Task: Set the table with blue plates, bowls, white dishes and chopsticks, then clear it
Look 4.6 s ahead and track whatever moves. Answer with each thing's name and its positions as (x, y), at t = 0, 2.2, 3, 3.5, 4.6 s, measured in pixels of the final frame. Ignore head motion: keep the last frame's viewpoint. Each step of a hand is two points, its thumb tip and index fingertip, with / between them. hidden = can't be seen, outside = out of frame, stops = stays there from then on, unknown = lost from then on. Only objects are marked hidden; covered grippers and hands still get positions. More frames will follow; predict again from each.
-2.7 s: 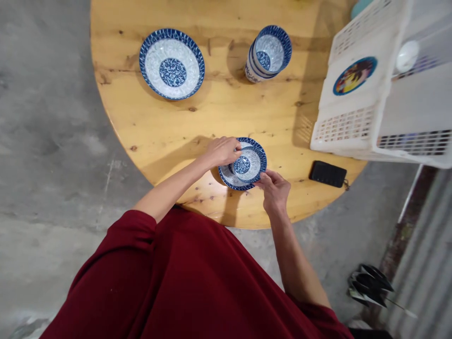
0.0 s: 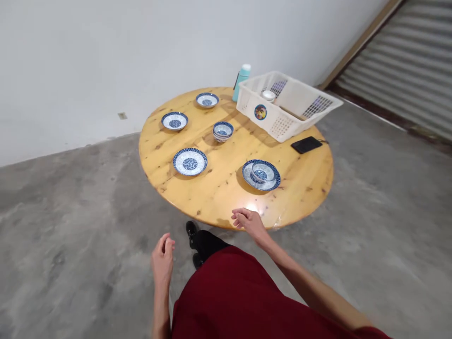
blue and white patterned bowl: (223, 130) (228, 125) (198, 165) (196, 165) (195, 168)
left hand: (169, 239)/(170, 236) (211, 122)/(215, 118) unknown
right hand: (235, 214)/(232, 213) (231, 128)/(232, 127) (195, 161)/(199, 162) (194, 164)/(199, 167) (196, 167)/(201, 170)

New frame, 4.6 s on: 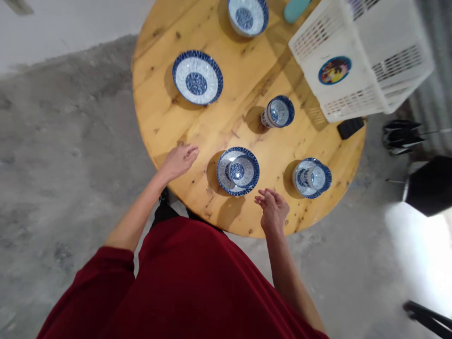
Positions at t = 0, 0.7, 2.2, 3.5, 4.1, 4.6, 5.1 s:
blue and white patterned bowl: (280, 111) (280, 111) (280, 111) (278, 104) (278, 106) (224, 71) (194, 72)
left hand: (198, 154)/(200, 156) (165, 182)/(171, 178) (119, 170)/(127, 168) (146, 41)/(148, 56) (178, 39)/(179, 56) (201, 22)/(205, 43) (197, 51)/(194, 64)
right hand: (266, 192)/(267, 192) (231, 204)/(231, 202) (173, 171)/(172, 172) (280, 113)/(278, 121) (283, 117)/(286, 120) (228, 74)/(231, 81) (194, 82)/(198, 93)

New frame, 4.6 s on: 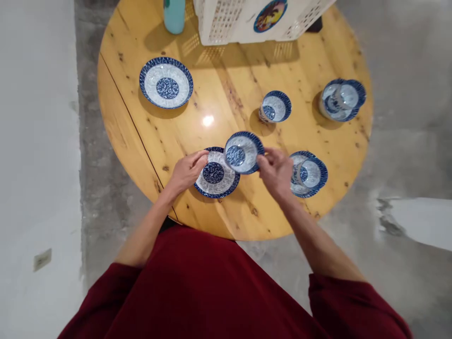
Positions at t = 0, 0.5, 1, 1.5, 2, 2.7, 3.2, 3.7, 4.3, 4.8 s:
blue and white patterned bowl: (244, 153) (219, 174) (218, 173) (218, 173) (216, 173) (210, 174) stops
blue and white patterned bowl: (275, 107) (275, 107) (275, 107) (275, 107) (275, 107) (275, 107) (272, 104) (241, 99) (165, 79) (161, 81)
left hand: (206, 159)/(210, 156) (209, 165)/(210, 168) (209, 164)/(213, 163) (209, 165)/(212, 165) (207, 161)/(209, 160) (176, 171)/(181, 167) (176, 163)/(178, 161) (181, 112)/(185, 113) (151, 73)/(156, 82) (148, 73)/(156, 80)
right hand: (260, 156)/(258, 152) (232, 180)/(234, 176) (228, 182)/(232, 178) (227, 183)/(232, 179) (227, 179)/(231, 178) (252, 161)/(251, 162) (272, 114)/(268, 118) (241, 115)/(241, 117) (176, 93)/(175, 95) (170, 88)/(178, 97)

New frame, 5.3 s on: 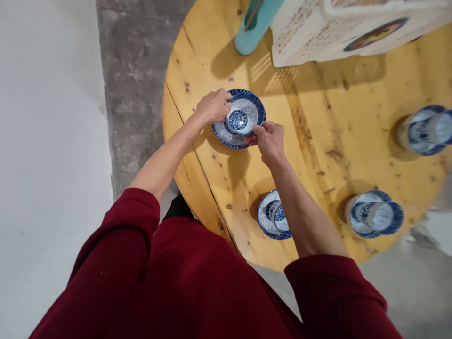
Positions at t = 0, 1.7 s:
left hand: (226, 107)/(230, 113) (188, 112)/(195, 114)

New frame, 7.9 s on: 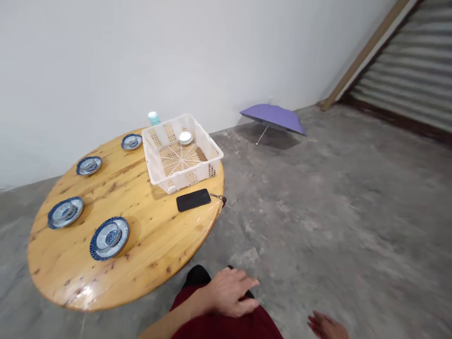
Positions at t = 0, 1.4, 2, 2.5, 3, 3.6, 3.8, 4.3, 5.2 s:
stack of small white dishes: (185, 137) (185, 137) (185, 139) (181, 135) (166, 164) (186, 233) (187, 237) (184, 237) (191, 263)
left hand: (256, 307)/(258, 286) (153, 142)/(156, 145) (182, 139)/(184, 143) (177, 139)/(180, 141) (157, 168)/(161, 169) (173, 234)/(179, 234) (174, 237)/(180, 238) (173, 238)/(176, 237) (178, 273)/(178, 269)

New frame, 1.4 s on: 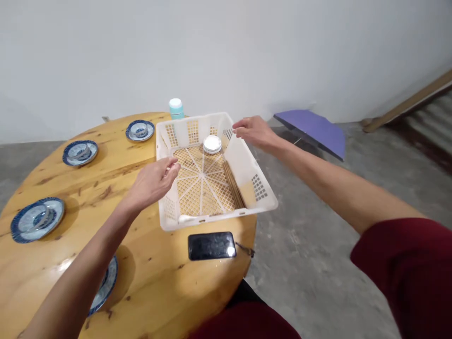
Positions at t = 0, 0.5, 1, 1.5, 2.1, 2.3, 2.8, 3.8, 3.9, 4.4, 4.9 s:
stack of small white dishes: (212, 144) (212, 144) (209, 140) (194, 212) (198, 301) (198, 303) (194, 299) outside outside outside outside
left hand: (178, 166)/(180, 167) (208, 144)/(210, 149) (203, 144)/(206, 147) (181, 223)/(185, 219) (182, 310)/(189, 302) (181, 308)/(188, 301) (179, 307)/(181, 296) outside outside outside outside
right hand: (237, 133)/(233, 131) (215, 140)/(213, 140) (213, 140)/(213, 140) (202, 213)/(203, 209) (204, 302)/(197, 285) (205, 303)/(197, 287) (200, 300)/(196, 286) outside outside outside unknown

